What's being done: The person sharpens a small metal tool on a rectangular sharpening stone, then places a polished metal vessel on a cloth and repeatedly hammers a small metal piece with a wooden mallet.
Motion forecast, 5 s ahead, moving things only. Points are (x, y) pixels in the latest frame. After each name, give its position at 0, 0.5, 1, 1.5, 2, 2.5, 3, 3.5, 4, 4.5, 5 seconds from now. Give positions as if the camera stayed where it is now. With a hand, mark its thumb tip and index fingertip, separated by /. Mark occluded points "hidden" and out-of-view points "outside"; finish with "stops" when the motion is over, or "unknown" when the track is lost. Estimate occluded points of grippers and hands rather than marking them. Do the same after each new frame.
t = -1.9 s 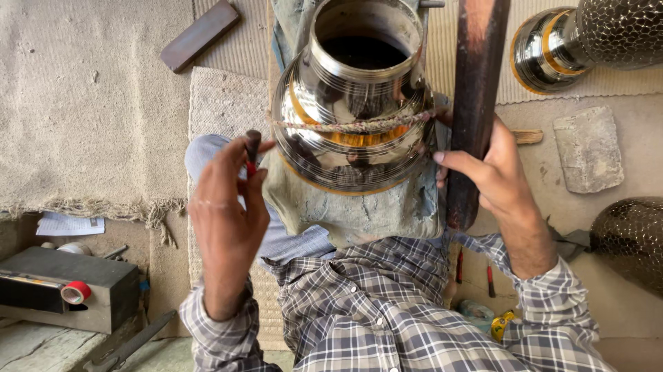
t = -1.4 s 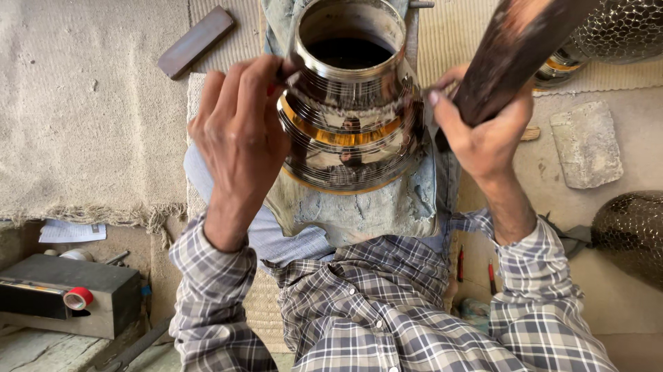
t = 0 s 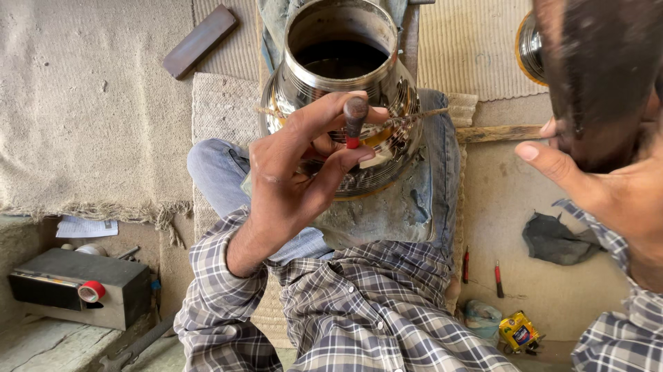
dark wooden mallet: (603, 77) (550, 64) (511, 105) (459, 84) (498, 53) (574, 76) (498, 144) (593, 187) (504, 91) (426, 94) (393, 115)
small metal chisel with red band: (354, 126) (366, 133) (383, 130) (340, 135) (362, 124) (383, 135) (404, 156) (421, 185) (350, 123) (336, 148) (326, 152)
left hand: (357, 153)/(351, 106) (366, 154)/(368, 112) (376, 145)/(390, 98) (353, 147)/(332, 102) (365, 147)/(360, 102) (376, 158)/(383, 110) (382, 177)/(420, 127) (381, 186)/(440, 165) (355, 147)/(346, 94) (347, 155)/(315, 122) (339, 171)/(296, 154)
right hand: (532, 148)/(563, 109) (548, 142)/(561, 122) (565, 161)/(571, 137) (549, 118)/(548, 89) (553, 112)/(553, 75) (567, 129)/(580, 125) (527, 179)/(548, 161) (529, 185)/(542, 175) (542, 140)/(560, 99) (526, 103)/(481, 78) (513, 95)/(408, 72)

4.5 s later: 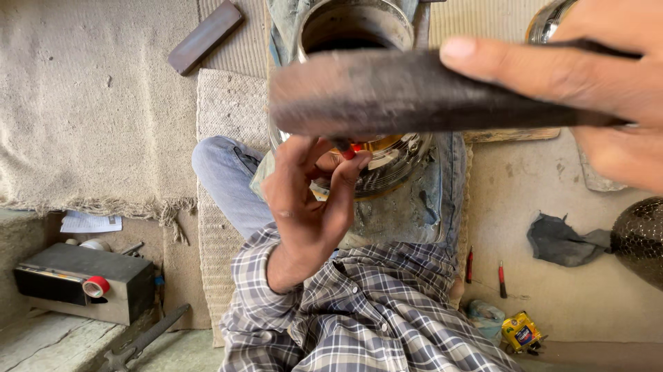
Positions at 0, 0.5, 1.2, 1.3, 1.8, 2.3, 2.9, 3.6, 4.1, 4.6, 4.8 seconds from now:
dark wooden mallet: (440, 93) (409, 115) (336, 63) (427, 110) (496, 47) (589, 84) (590, 191) (560, 154) (594, 118) (536, 59) (394, 71)
small metal chisel with red band: (347, 148) (337, 152) (321, 158) (328, 153) (364, 126) (403, 140) (447, 186) (420, 156) (407, 147) (335, 147) (321, 150)
left hand: (357, 155)/(326, 122) (349, 172)/(305, 154) (351, 162)/(299, 150) (353, 159)/(303, 142) (377, 149)/(359, 109) (389, 153)/(408, 116) (409, 174)/(477, 166) (392, 173)/(437, 130) (387, 168)/(411, 123) (349, 156)/(335, 122) (343, 161)/(313, 131)
right hand: (545, 103)/(500, 77) (535, 95)/(428, 71) (534, 121)/(442, 63) (534, 121)/(453, 58) (567, 103)/(541, 11) (556, 145)/(573, 91) (512, 186)/(543, 174) (535, 178)/(590, 151) (558, 165)/(576, 158) (541, 114)/(520, 83) (522, 107)/(471, 79)

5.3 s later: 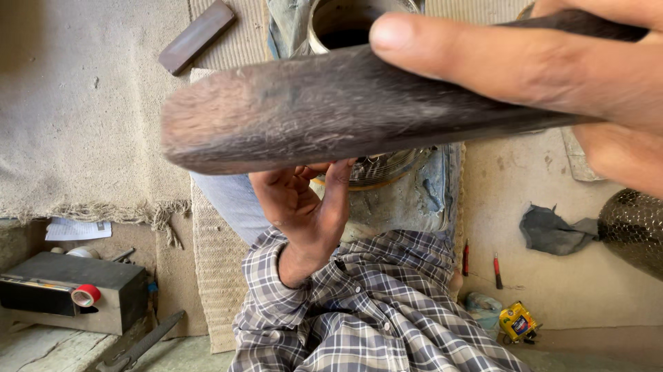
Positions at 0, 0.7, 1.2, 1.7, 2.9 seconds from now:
dark wooden mallet: (383, 105) (498, 74) (561, 115) (505, 171) hidden
small metal chisel with red band: (340, 143) (356, 151) (418, 155) (434, 176) (387, 151)
left hand: (340, 165)/(292, 148) (373, 153)/(348, 132) (393, 150)/(427, 128) (392, 175)/(455, 159) (371, 160)/(393, 129)
right hand: (531, 90)/(430, 67) (574, 120)/(558, 81) (554, 160)/(559, 149) (519, 186)/(530, 176) unknown

